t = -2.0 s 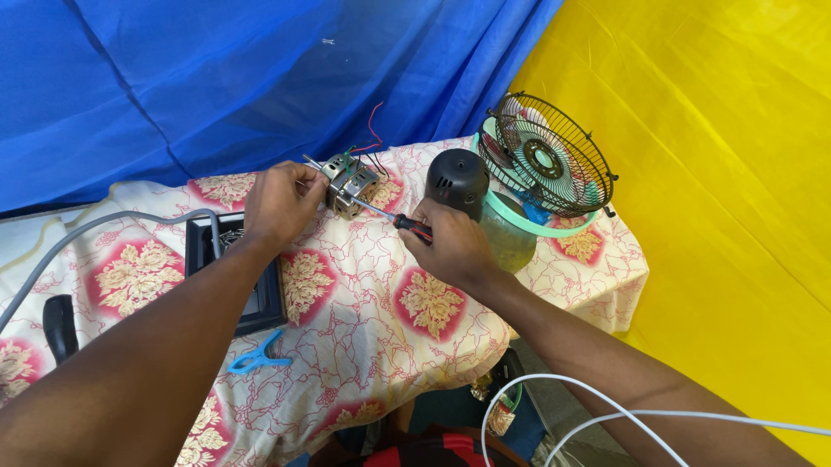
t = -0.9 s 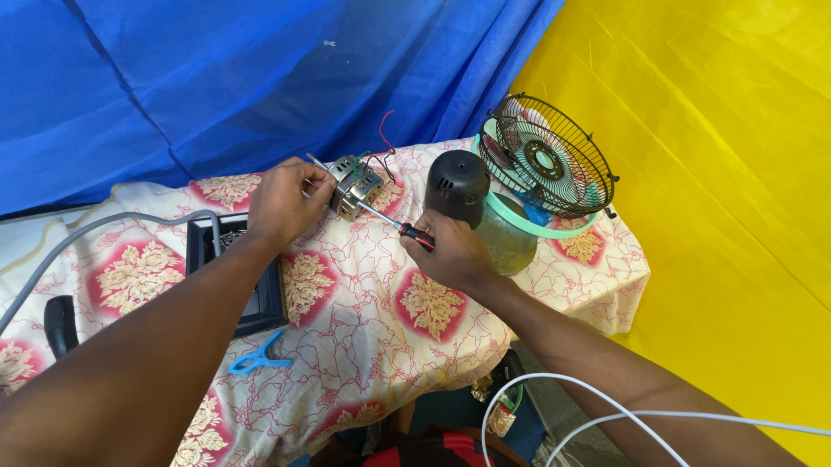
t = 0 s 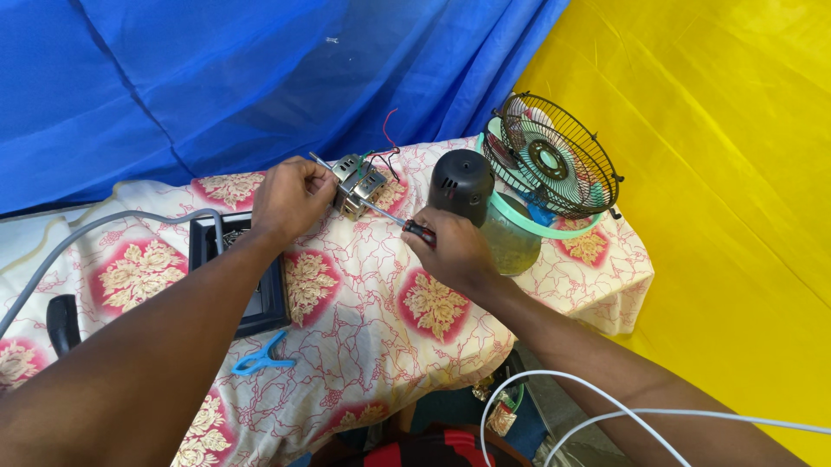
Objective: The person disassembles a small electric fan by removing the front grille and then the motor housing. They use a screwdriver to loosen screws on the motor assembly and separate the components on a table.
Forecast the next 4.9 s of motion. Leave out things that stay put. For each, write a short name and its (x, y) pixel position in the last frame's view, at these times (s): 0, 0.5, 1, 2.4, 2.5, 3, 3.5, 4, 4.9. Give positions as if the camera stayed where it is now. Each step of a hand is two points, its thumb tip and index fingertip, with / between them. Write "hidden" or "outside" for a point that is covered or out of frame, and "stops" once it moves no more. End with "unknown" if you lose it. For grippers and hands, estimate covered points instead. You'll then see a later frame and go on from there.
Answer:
left hand: (332, 184)/(326, 184) (329, 183)/(322, 184) (325, 177)/(318, 182) (319, 175)/(313, 176) (320, 175)/(314, 176) (320, 175)/(314, 178) (321, 176)/(316, 180) (321, 174)/(314, 178) (342, 187)/(343, 178)
right hand: (404, 238)/(420, 231) (398, 244)/(416, 234) (395, 234)/(413, 227) (388, 231)/(405, 231) (389, 231)/(404, 231) (389, 232)/(403, 233) (387, 233)/(398, 242) (393, 238)/(412, 228) (413, 247)/(428, 236)

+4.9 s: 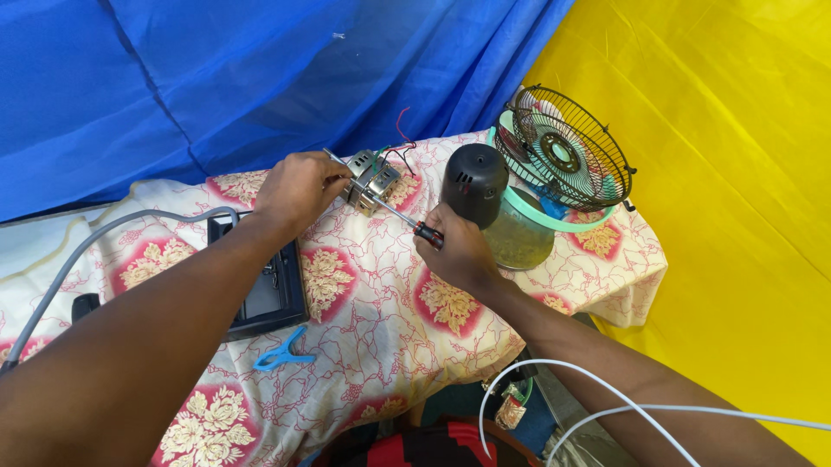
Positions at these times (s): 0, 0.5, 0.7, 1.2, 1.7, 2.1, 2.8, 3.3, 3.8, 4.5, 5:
screwdriver with red and black handle: (415, 227) (403, 193) (385, 189) (386, 184) (397, 199) (395, 175) (427, 158) (447, 148) (449, 151) (441, 142) (428, 142)
metal fan motor with wires: (370, 180) (379, 179) (374, 174) (376, 172) (381, 175) (378, 184) (405, 193) stops
small metal bolt: hidden hidden hidden hidden hidden hidden (403, 164) (420, 156) (407, 154) stops
left hand: (345, 182)/(347, 172) (352, 188)/(354, 176) (355, 185)/(361, 174) (357, 184)/(354, 174) (347, 176)/(339, 171) (372, 163)/(370, 174) (396, 154)/(397, 160) (412, 147)/(411, 143) (396, 139)/(399, 134) (407, 145)/(408, 142) (401, 145)/(407, 144)
right hand: (418, 241)/(433, 230) (391, 202)/(404, 194) (375, 202)/(386, 188) (381, 194)/(394, 188) (399, 208)/(407, 193) (383, 191)/(388, 183) (414, 170)/(418, 172) (427, 157)/(429, 159) (412, 161)/(421, 156) (417, 163)/(419, 157) (409, 166)/(410, 161)

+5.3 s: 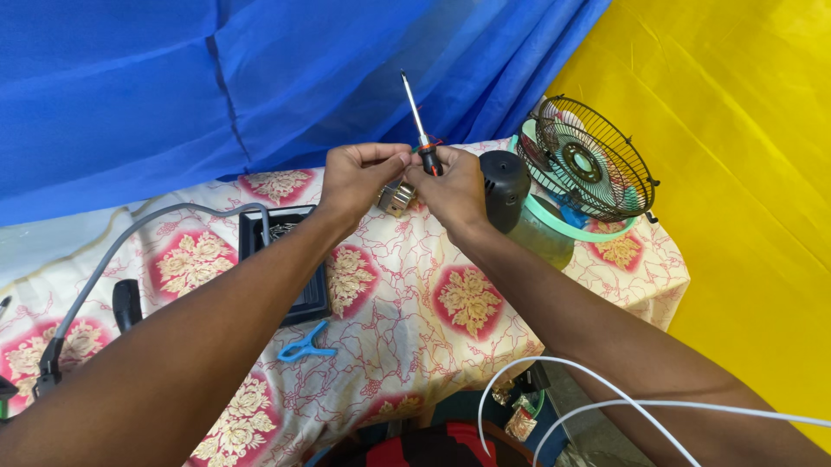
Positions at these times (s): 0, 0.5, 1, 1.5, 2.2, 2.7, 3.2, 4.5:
screwdriver with red and black handle: (425, 143) (427, 147) (440, 149) (454, 126) (464, 132) (460, 123) (464, 131) (452, 133)
small metal bolt: (410, 161) (408, 161) (419, 150) (431, 139) (430, 145) (430, 148) hidden (426, 147)
left hand: (403, 154)/(408, 149) (401, 154)/(402, 146) (417, 149)/(422, 147) (424, 128)/(425, 115) (434, 127)/(434, 114) (423, 131)/(422, 122) (425, 140)/(425, 132) (417, 133)/(417, 125)
right hand: (409, 165)/(410, 163) (409, 163)/(408, 164) (422, 163)/(422, 167) (436, 140)/(436, 147) (438, 146)/(436, 159) (432, 143)/(433, 141) (435, 146)/(435, 145) (431, 146)/(430, 157)

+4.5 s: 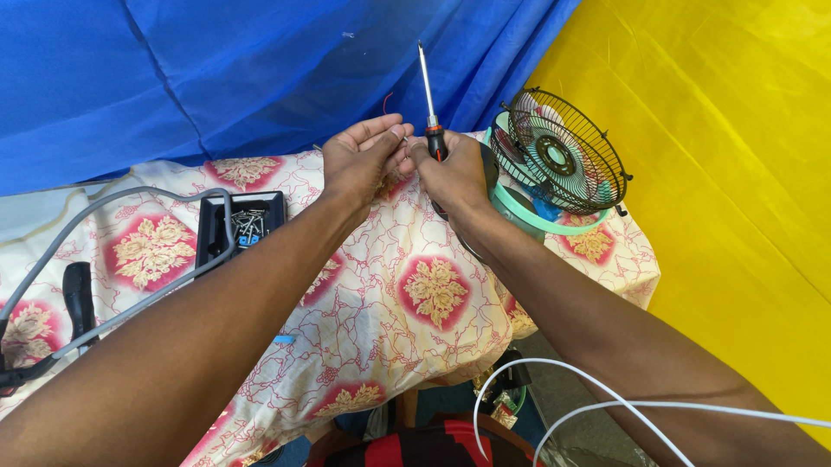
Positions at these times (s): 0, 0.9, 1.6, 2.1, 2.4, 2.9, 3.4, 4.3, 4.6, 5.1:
screwdriver with red and black handle: (434, 130) (411, 134) (314, 200) (383, 178) (448, 177) (449, 192) (417, 204) (406, 206) (400, 210) (403, 212)
metal fan motor with wires: (380, 182) (380, 182) (380, 182) (383, 166) (385, 160) (371, 159) (360, 175) stops
small metal bolt: (406, 143) (379, 139) hidden hidden hidden hidden hidden hidden hidden hidden
left hand: (397, 128)/(398, 119) (367, 132)/(382, 130) (226, 155)/(233, 158) (317, 151)/(324, 144) (396, 181)/(361, 135) (383, 189)/(337, 139) (383, 193)/(338, 151) (368, 189)/(326, 157) (370, 190)/(336, 166) (370, 191)/(335, 166)
right hand: (412, 142)/(411, 154) (382, 149)/(383, 148) (295, 209)/(310, 227) (369, 190)/(376, 203) (434, 183)/(445, 186) (439, 203)/(455, 193) (411, 217)/(423, 202) (401, 217)/(413, 203) (396, 222)/(406, 211) (400, 224)/(411, 215)

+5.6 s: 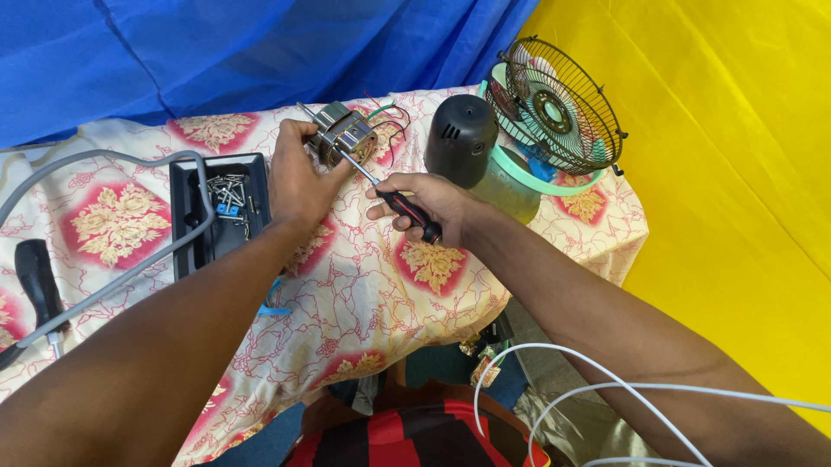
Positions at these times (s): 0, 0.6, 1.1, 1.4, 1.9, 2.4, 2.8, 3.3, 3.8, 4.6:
screwdriver with red and black handle: (383, 191) (385, 180) (384, 185) (380, 173) (388, 177) (388, 178) stops
left hand: (352, 163)/(311, 135) (351, 160)/(309, 130) (352, 162)/(314, 130) (352, 157)/(321, 131) (351, 156)/(317, 131) (350, 158)/(316, 131) (333, 153)/(316, 131) (313, 140)/(310, 134) stops
right hand: (382, 184)/(370, 195) (378, 190)/(386, 182) (382, 202)/(407, 200) (384, 180)/(407, 204) (383, 189)/(411, 189) (389, 191)/(413, 191) (395, 182)/(410, 199) (392, 191)/(412, 195) (392, 197)/(418, 194) (390, 193)/(406, 198)

